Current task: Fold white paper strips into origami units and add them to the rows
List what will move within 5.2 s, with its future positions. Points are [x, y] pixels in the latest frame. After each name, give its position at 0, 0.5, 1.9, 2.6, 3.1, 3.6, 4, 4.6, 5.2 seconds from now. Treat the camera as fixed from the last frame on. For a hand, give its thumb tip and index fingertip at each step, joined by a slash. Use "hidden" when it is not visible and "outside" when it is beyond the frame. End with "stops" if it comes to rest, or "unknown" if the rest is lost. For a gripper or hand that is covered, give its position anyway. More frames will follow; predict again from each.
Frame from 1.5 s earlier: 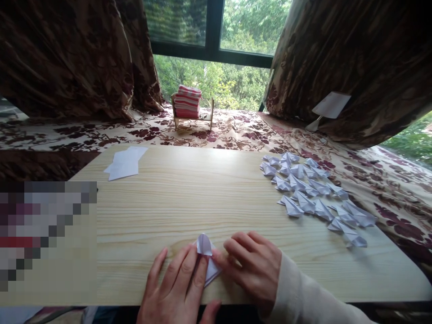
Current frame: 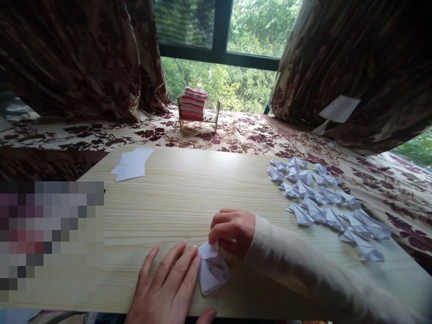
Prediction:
partly folded white origami paper: [212, 267] [213, 263] [213, 263] [218, 261] [218, 262] [222, 263] [221, 264] [224, 265] [225, 265]
left hand: [198, 301]/[201, 260] [217, 307]/[214, 266] [222, 307]/[219, 272] [227, 298]/[225, 266] [226, 299]/[227, 267] [221, 300]/[227, 269] [210, 302]/[222, 276] [210, 301]/[224, 271] [219, 305]/[227, 273]
right hand: [217, 241]/[212, 248] [226, 242]/[213, 243] [223, 260]/[215, 255] [224, 256]/[217, 253] [226, 252]/[224, 252] [234, 258]/[228, 258] [235, 259]/[227, 254] [244, 257]/[234, 257] [232, 259]/[230, 261]

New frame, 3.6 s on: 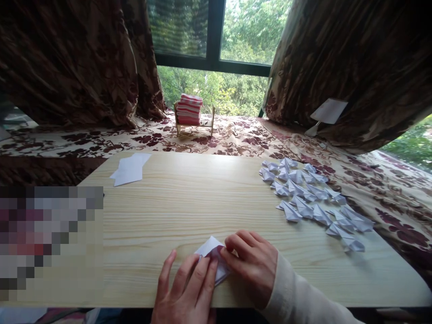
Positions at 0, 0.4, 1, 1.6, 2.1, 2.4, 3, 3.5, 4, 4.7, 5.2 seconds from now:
left hand: [213, 292]/[219, 264] [203, 295]/[215, 270] [203, 294]/[216, 266] [212, 297]/[218, 267] [216, 293]/[219, 263] [212, 290]/[218, 263] [205, 291]/[217, 269] [211, 290]/[221, 265] [213, 291]/[221, 265] [212, 285]/[221, 265] [223, 300]/[220, 261]
right hand: [225, 252]/[220, 254] [226, 253]/[219, 251] [235, 252]/[226, 253] [224, 254]/[222, 257] [225, 253]/[222, 258] [225, 258]/[214, 253] [213, 254]/[208, 253] [219, 261]/[212, 258] [222, 257]/[219, 258] [218, 251]/[211, 251] [221, 254]/[215, 251]

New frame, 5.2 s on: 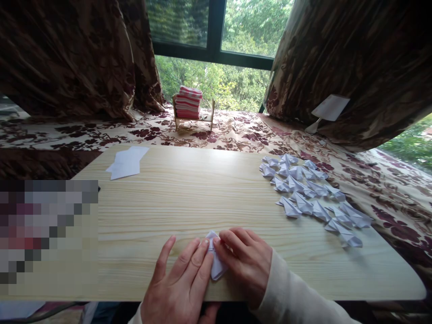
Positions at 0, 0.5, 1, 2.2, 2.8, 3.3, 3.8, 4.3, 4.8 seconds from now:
partly folded white origami paper: [215, 256] [216, 255] [214, 255] [224, 235] [215, 161] [217, 169] [211, 172] [211, 173] [210, 179]
left hand: [222, 293]/[219, 255] [220, 299]/[218, 257] [212, 295]/[214, 263] [210, 223]/[213, 216] [212, 154]/[213, 159] [221, 165]/[222, 177] [217, 167]/[216, 169] [217, 169]/[217, 170] [215, 164]/[216, 170]
right hand: [221, 248]/[214, 246] [216, 234]/[214, 233] [224, 246]/[216, 237] unknown

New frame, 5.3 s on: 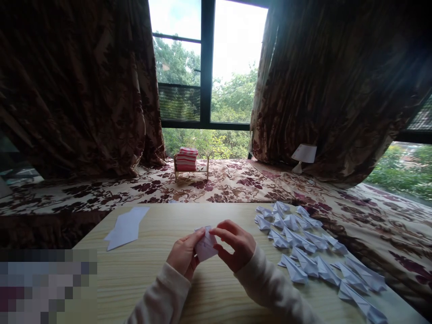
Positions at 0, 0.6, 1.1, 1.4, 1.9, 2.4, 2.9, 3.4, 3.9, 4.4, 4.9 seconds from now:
partly folded white origami paper: [207, 244] [210, 245] [212, 245] [212, 241] [212, 243] [216, 251] [216, 253] [214, 251] [212, 245] stops
left hand: [205, 229]/[209, 230] [212, 231]/[214, 231] [216, 238]/[218, 232] [212, 229]/[217, 232] [219, 241]/[219, 244] [224, 249]/[224, 252] [225, 251]/[224, 258] [221, 246]/[221, 247] [218, 239]/[220, 242] stops
right hand: [217, 243]/[209, 232] [216, 238]/[215, 242] [216, 235]/[219, 235] [218, 232]/[221, 238] [224, 231]/[222, 232] [224, 242]/[221, 237] [223, 246]/[220, 246] [222, 241]/[219, 246] [225, 234]/[218, 235] [218, 235]/[221, 241] [217, 234]/[221, 245]

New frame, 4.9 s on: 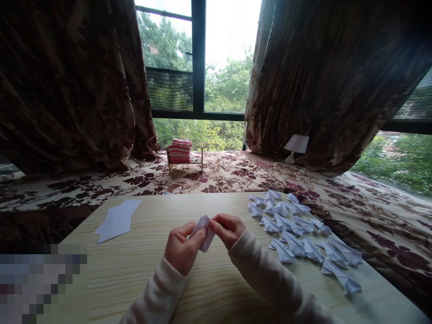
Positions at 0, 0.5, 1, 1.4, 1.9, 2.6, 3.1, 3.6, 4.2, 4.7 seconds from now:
partly folded white origami paper: [204, 233] [203, 231] [199, 222] [208, 234] [199, 217] [201, 217] [199, 222] stops
left hand: [209, 229]/[213, 229] [209, 225]/[210, 224] [204, 223]/[206, 229] [209, 226]/[211, 232] [201, 222]/[199, 221] [201, 222]/[200, 225] [208, 226]/[205, 227] [205, 224]/[204, 227] [202, 221]/[202, 225] [204, 221]/[203, 220]
right hand: [209, 223]/[212, 233] [210, 219]/[211, 229] [209, 219]/[212, 224] [209, 224]/[208, 221] [210, 228]/[207, 222] [210, 225]/[211, 219] [211, 226]/[207, 223] [211, 227]/[205, 229] [210, 229]/[200, 228] [205, 223]/[207, 227]

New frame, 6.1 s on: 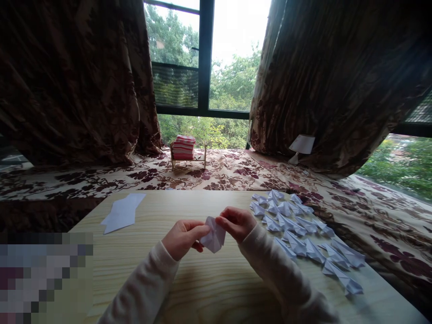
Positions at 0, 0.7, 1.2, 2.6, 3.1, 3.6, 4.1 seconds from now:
partly folded white origami paper: [213, 235] [211, 233] [200, 223] [209, 233] [209, 225] [201, 223] [205, 227]
left hand: [213, 228]/[215, 235] [214, 223]/[215, 232] [202, 215]/[203, 216] [216, 227]/[216, 228] [215, 224]/[217, 226] [206, 218]/[208, 221] [211, 223]/[213, 224]
right hand: [215, 219]/[221, 226] [213, 219]/[218, 225] [213, 229]/[208, 213] [211, 219]/[211, 223] [215, 213]/[217, 222] [220, 210]/[218, 215] [215, 221]/[213, 223]

